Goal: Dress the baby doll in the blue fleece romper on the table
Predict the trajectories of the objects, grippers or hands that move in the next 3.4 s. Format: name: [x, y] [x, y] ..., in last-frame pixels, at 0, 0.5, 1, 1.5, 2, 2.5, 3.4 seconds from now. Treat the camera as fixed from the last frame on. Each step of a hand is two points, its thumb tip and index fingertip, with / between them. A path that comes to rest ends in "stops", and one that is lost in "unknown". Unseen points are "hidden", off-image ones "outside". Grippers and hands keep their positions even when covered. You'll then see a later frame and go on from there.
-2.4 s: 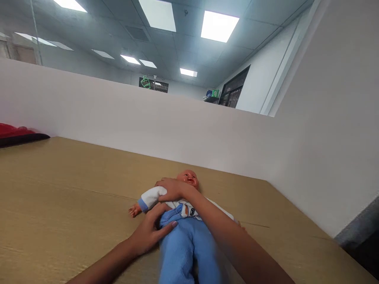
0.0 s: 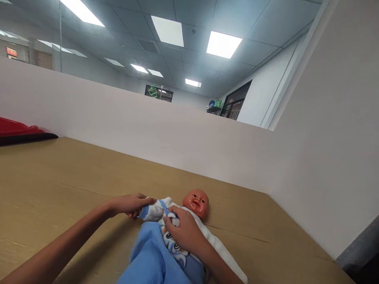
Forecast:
blue fleece romper: [162, 256] [166, 258] [168, 256] [173, 252] [172, 247] [176, 252] [175, 260]
left hand: [159, 202]/[145, 213] [143, 222]/[147, 214] [140, 205]/[137, 206] [146, 207]/[142, 209] [144, 205]/[137, 208] [202, 248]/[205, 245] [213, 231]/[209, 231]
right hand: [166, 218]/[165, 222] [166, 205]/[169, 207] [183, 207]/[183, 204] [186, 200]/[188, 200] [224, 254]/[222, 239] [251, 257]/[248, 243] [217, 247]/[214, 251]

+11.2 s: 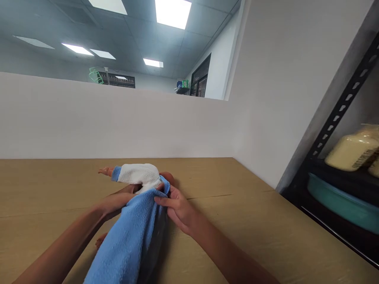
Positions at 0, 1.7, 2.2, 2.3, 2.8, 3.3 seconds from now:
baby doll in white shirt: [148, 181] hidden hidden [136, 184] [135, 184] [141, 185]
blue fleece romper: [133, 235] [110, 234] [117, 236] [115, 236] [115, 238] [122, 240]
right hand: [154, 201]/[159, 190] [152, 214]/[157, 209] [157, 214]/[162, 211] [153, 220]/[157, 212] [150, 227]/[151, 225] [157, 225]/[161, 226]

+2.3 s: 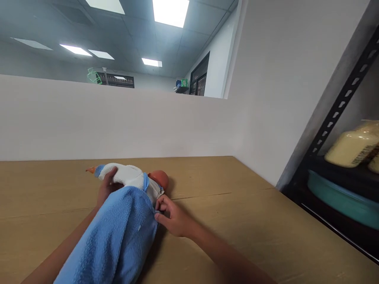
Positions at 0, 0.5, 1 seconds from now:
blue fleece romper: [115, 235] [116, 238] [123, 239]
left hand: [119, 169]/[128, 167] [119, 170]/[128, 167] [127, 170]/[136, 170]
right hand: [153, 219]/[157, 210] [150, 226]/[152, 224] [157, 224]/[162, 225]

